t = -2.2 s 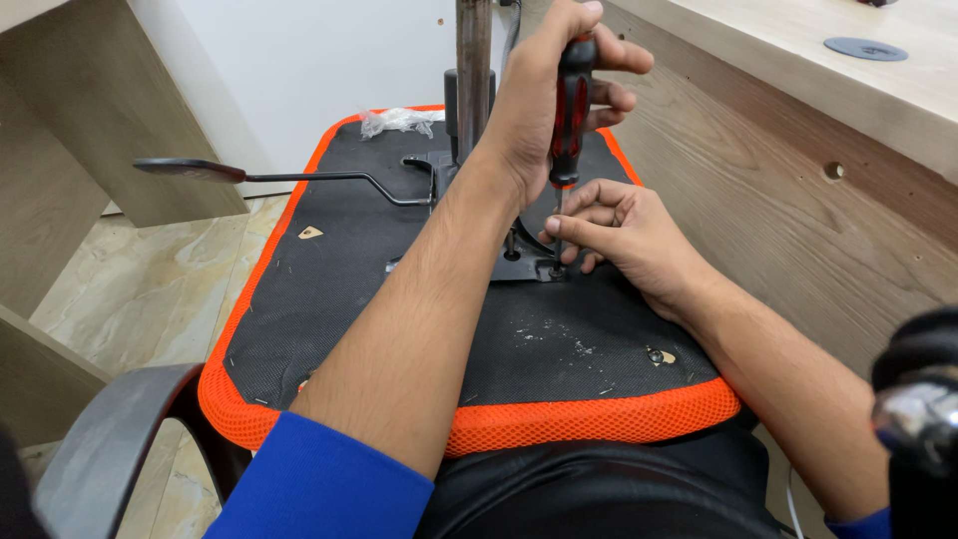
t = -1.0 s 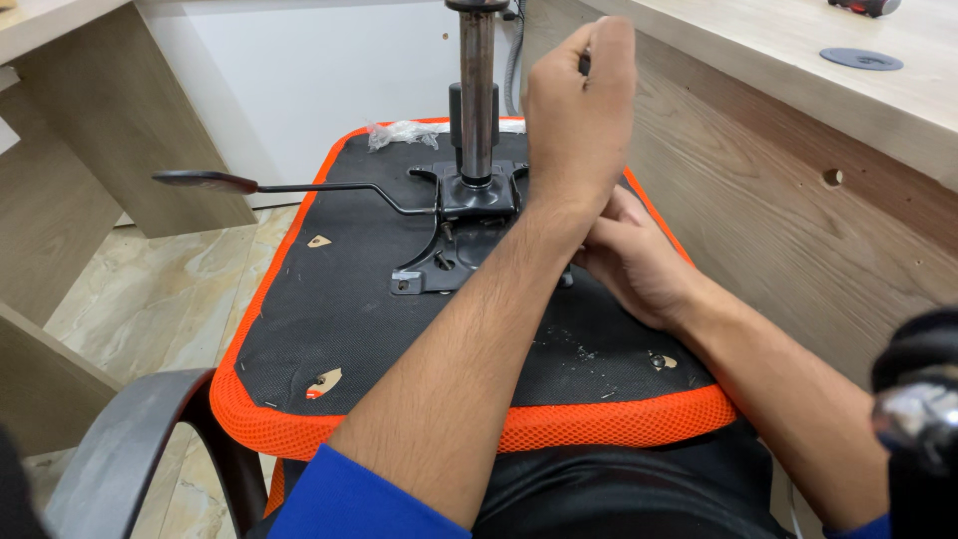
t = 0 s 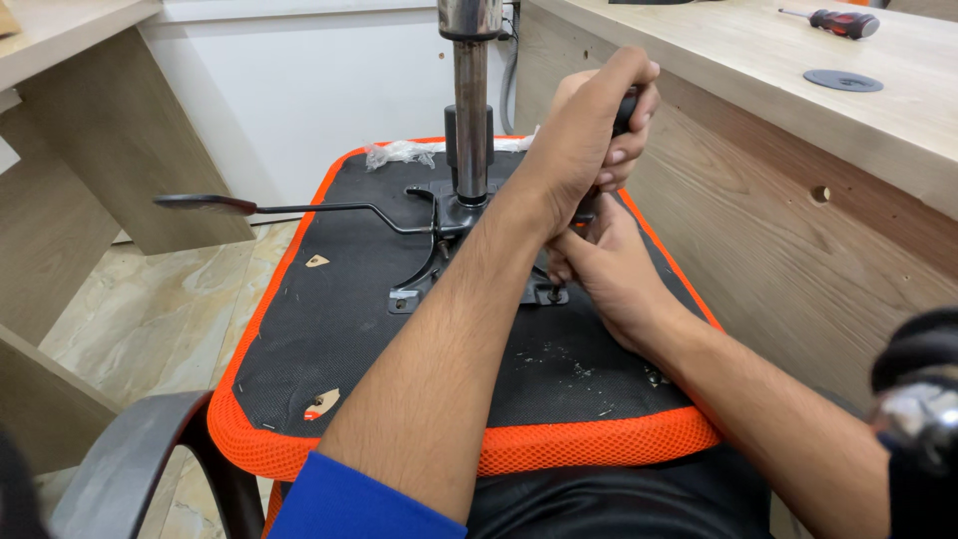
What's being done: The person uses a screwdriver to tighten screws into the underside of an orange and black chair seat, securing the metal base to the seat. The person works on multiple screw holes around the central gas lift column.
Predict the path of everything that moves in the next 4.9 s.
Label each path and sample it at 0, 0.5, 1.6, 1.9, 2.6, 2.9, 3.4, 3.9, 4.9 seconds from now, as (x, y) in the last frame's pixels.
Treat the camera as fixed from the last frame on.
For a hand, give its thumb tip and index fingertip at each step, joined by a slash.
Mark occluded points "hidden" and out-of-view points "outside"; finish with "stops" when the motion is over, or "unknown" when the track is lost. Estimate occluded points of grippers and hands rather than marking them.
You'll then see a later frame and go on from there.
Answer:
left hand: (650, 65)/(630, 129) (658, 70)/(644, 143) (666, 77)/(696, 114) (638, 47)/(648, 87) (652, 43)/(697, 50) (653, 74)/(687, 110) (631, 62)/(657, 84) (650, 67)/(629, 141) (641, 58)/(675, 79)
right hand: (547, 226)/(557, 200) (547, 209)/(540, 189) (544, 218)/(566, 246) (547, 223)/(545, 218) (546, 207)/(555, 228) (541, 213)/(561, 239) (551, 205)/(548, 215) (553, 217)/(562, 225) (559, 199)/(551, 204)

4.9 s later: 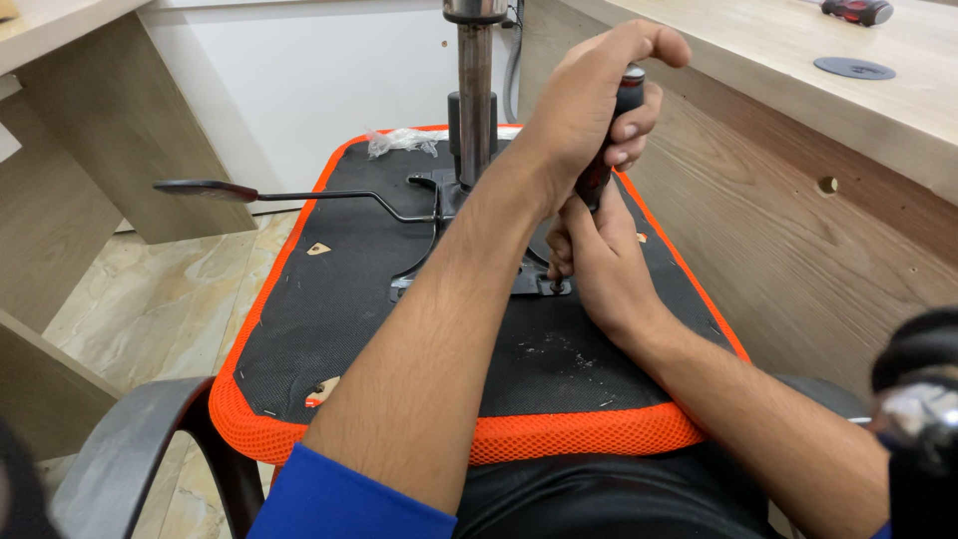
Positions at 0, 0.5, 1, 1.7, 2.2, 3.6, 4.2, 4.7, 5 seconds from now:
left hand: (652, 44)/(686, 67) (643, 25)/outside (620, 13)/(670, 36) (647, 31)/(693, 14) (608, 19)/(646, 26) (658, 8)/(670, 23) (628, 11)/(645, 24) outside/(685, 19) (670, 12)/(705, 31)
right hand: (565, 189)/(556, 195) (569, 185)/(558, 188) (563, 189)/(556, 188) (560, 192)/(555, 170) (569, 183)/(564, 169) (563, 186)/(549, 196) (564, 190)/(552, 190) (566, 184)/(552, 191) (563, 185)/(556, 198)

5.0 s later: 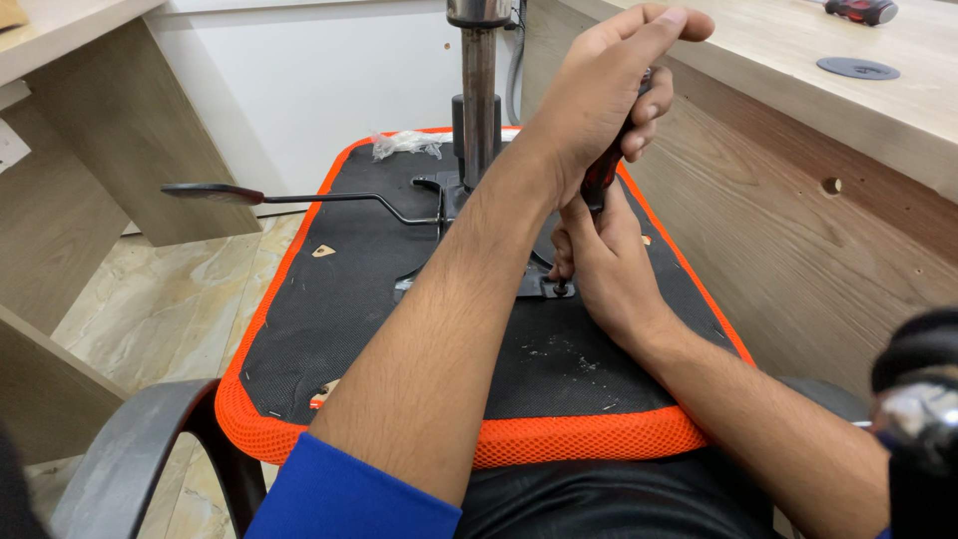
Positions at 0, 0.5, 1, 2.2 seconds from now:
red and black screwdriver: (599, 177) (604, 180) (590, 173) (573, 168)
left hand: (674, 15)/(710, 33) (631, 42)/(655, 33) (648, 46)/(676, 31) (613, 100)/(591, 66)
right hand: (566, 188)/(559, 201) (576, 186)/(562, 179) (569, 186)/(555, 199) (559, 193)/(572, 185)

